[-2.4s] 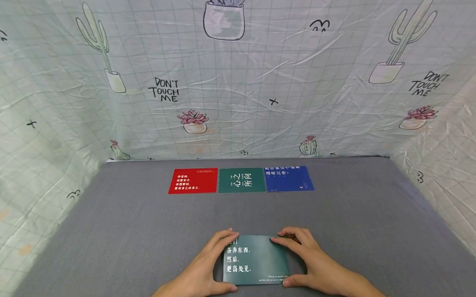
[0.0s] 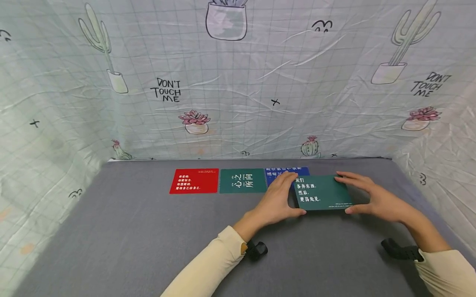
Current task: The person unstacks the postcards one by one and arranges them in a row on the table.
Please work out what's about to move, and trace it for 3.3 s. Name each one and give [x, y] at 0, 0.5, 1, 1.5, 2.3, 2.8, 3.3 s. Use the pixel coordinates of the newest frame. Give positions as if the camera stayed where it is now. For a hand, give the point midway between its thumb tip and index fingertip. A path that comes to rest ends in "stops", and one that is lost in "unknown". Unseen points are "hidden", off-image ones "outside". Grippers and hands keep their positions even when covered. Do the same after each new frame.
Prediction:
dark green postcard with lines of white text: [323, 192] [329, 188] [337, 185] [338, 182] stops
left hand: [300, 194] [307, 189] [316, 185] [316, 183] [317, 180] [318, 180] [325, 189]
right hand: [339, 196] [345, 190] [351, 186] [352, 184] [350, 183] stops

